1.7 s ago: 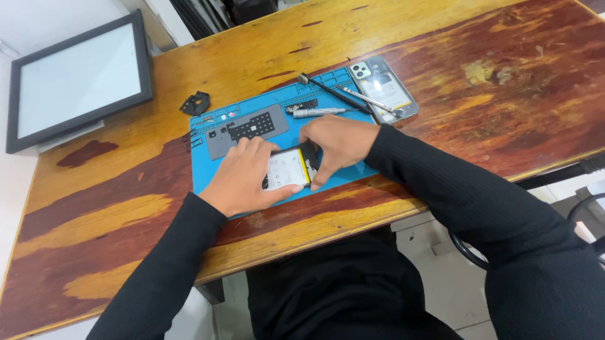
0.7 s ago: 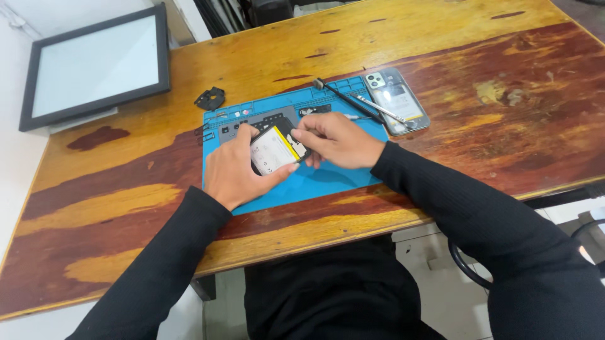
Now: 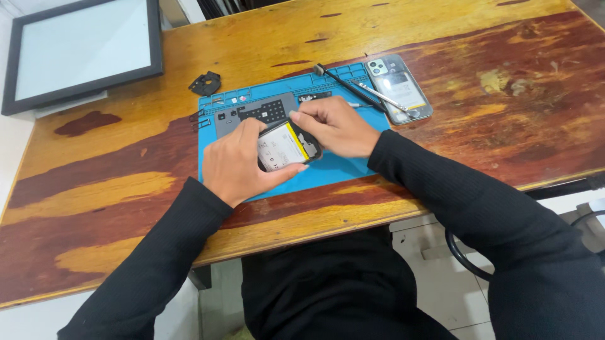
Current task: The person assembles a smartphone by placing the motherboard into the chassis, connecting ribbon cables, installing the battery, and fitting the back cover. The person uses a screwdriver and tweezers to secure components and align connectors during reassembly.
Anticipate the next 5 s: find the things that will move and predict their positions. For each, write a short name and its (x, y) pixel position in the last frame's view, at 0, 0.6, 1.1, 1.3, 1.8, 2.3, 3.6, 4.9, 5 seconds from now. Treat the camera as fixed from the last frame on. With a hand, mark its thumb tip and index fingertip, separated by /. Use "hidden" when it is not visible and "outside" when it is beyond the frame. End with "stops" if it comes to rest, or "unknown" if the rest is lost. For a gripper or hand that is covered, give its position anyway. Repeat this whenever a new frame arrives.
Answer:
black smartphone with exposed battery: (274, 150) (291, 131) (296, 139) (299, 139) (303, 135) (300, 134) (285, 90) (289, 82) (288, 83)
left hand: (302, 168)/(263, 134) (248, 119)/(250, 117) (254, 131)/(255, 128) (272, 130)/(271, 126) (284, 120)/(283, 120) (274, 121)/(279, 119) (236, 103)/(264, 105) (255, 114)/(272, 119) (245, 107)/(269, 117)
right hand: (290, 115)/(300, 133) (313, 107)/(314, 107) (319, 121)/(322, 120) (313, 122)/(311, 118) (313, 117)/(316, 118) (325, 108)/(320, 113) (335, 88)/(331, 99) (341, 68)/(327, 85) (342, 69)/(325, 85)

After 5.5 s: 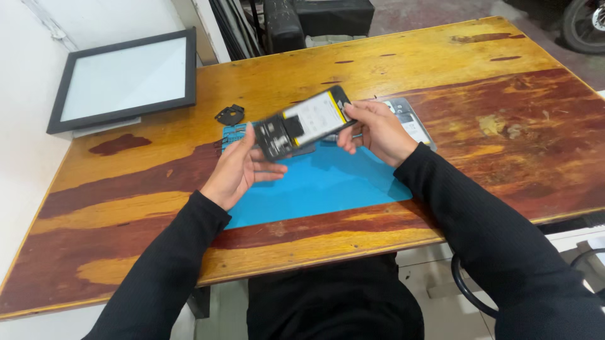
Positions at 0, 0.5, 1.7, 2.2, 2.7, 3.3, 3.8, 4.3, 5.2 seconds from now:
black smartphone with exposed battery: (304, 123) (293, 148) (287, 163) (289, 161) (289, 159) (290, 153) (286, 140) (288, 130) (288, 174)
left hand: (247, 130)/(276, 137) (284, 185)/(286, 146) (282, 169)/(286, 155) (261, 160)/(261, 149) (261, 160)/(260, 148) (253, 157)/(251, 149) (247, 131)/(252, 123) (258, 143)/(262, 122) (280, 208)/(290, 157)
right hand: (350, 106)/(340, 120) (319, 131)/(320, 114) (309, 165)/(298, 155) (314, 159)/(304, 144) (322, 158)/(312, 146) (327, 148)/(328, 145) (322, 146)/(318, 133) (323, 143)/(318, 121) (328, 170)/(321, 163)

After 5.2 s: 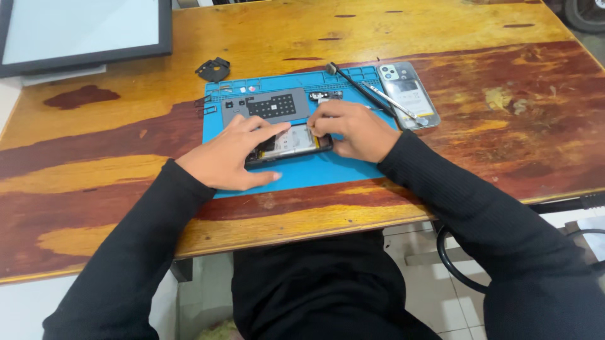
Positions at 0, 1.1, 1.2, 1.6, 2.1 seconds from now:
black smartphone with exposed battery: (287, 144) (291, 156) (291, 156) (283, 160) (280, 160)
left hand: (277, 180)/(290, 125) (287, 177)/(288, 136) (284, 176)/(286, 137) (267, 191)/(263, 139) (256, 194)/(256, 147)
right hand: (329, 142)/(323, 133) (329, 177)/(307, 134) (329, 177)/(307, 137) (329, 178)/(307, 136) (328, 177)/(313, 138)

